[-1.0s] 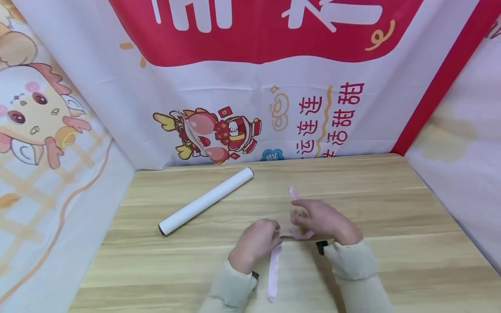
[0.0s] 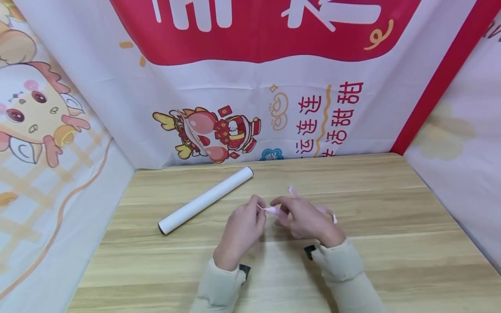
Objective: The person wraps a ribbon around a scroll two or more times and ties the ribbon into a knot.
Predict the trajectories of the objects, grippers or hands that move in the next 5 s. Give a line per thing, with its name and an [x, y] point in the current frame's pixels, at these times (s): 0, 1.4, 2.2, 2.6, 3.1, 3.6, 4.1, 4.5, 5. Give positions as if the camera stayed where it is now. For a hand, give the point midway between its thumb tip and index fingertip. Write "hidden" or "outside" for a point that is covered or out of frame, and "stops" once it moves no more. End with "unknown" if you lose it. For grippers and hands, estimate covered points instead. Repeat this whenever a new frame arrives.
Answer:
pink ribbon: [275, 211] [279, 201] [278, 198] [277, 200] [275, 208] [278, 201] stops
left hand: [262, 208] [260, 205] [261, 199] [260, 201] [258, 200] [250, 198] [240, 194] [240, 202] [217, 198]
right hand: [269, 212] [267, 200] [269, 200] [270, 201] [269, 210] [278, 205] [284, 206] [291, 201] [311, 203]

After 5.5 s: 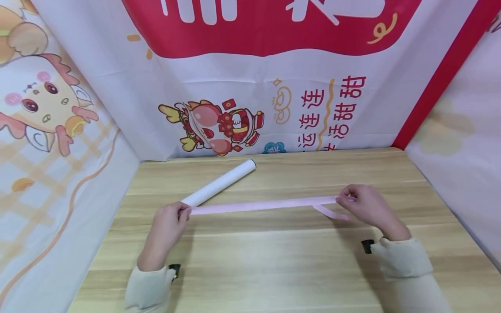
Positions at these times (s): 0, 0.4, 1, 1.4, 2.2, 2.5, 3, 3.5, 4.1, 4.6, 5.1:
pink ribbon: [286, 203] [288, 217] [295, 217] [299, 225] [296, 225] [295, 224] [291, 229] stops
left hand: [188, 209] [184, 229] [182, 233] [186, 230] [191, 234] [190, 235] [187, 239] [185, 242] [181, 243] [177, 241] [177, 241]
right hand: [333, 200] [356, 208] [393, 199] unknown

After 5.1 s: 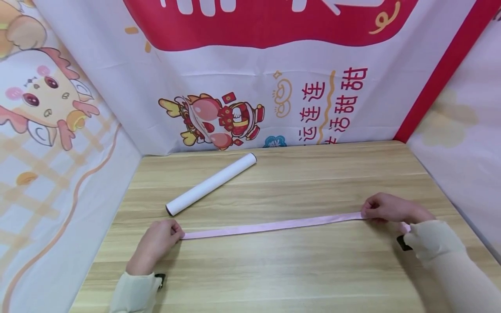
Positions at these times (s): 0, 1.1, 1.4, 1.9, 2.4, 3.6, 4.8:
left hand: [179, 234] [177, 234] [176, 234] [176, 234] [173, 234] [202, 192] [206, 188]

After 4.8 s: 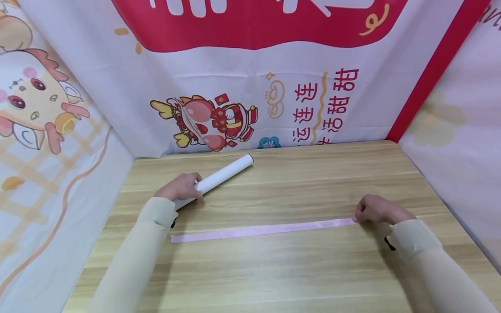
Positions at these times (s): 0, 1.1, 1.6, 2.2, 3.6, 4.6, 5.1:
white rolled scroll: [209, 183] [212, 181] [247, 197] [273, 225] [290, 231] stops
pink ribbon: [286, 228] [285, 228] [286, 228] [288, 227] [302, 226] [272, 229] [271, 228]
left hand: [199, 190] [203, 185] [232, 190] [267, 206] [258, 205] [185, 235] [179, 229]

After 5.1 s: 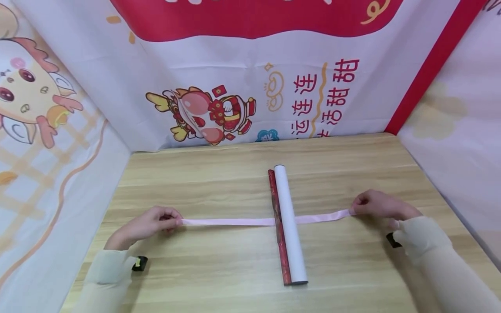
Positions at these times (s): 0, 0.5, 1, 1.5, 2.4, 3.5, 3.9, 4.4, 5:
pink ribbon: [270, 222] [269, 221] [267, 220] [267, 221] [304, 221] [272, 203] [291, 200] [285, 206] [284, 203]
left hand: [177, 223] [160, 215] [139, 209] [159, 176] [326, 166] [319, 215] [284, 185] [234, 165] [264, 203]
right hand: [348, 211] [360, 210] [356, 217] [359, 226] [348, 240] [325, 217] [308, 208] [302, 210] [302, 209]

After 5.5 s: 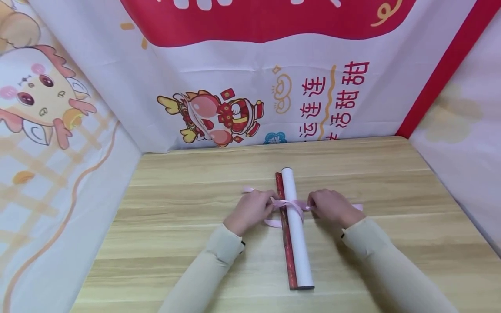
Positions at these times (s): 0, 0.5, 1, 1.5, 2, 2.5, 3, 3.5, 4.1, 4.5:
pink ribbon: [291, 206] [290, 203] [290, 201] [289, 200] [289, 199] [292, 202] [292, 203] [288, 196] [287, 198] [291, 211]
left hand: [274, 203] [276, 196] [273, 198] [277, 195] [278, 190] [278, 195] [282, 197] [267, 182] [242, 184] [224, 200]
right hand: [306, 206] [304, 201] [301, 196] [301, 196] [299, 199] [302, 198] [301, 197] [299, 196] [308, 200] [323, 205]

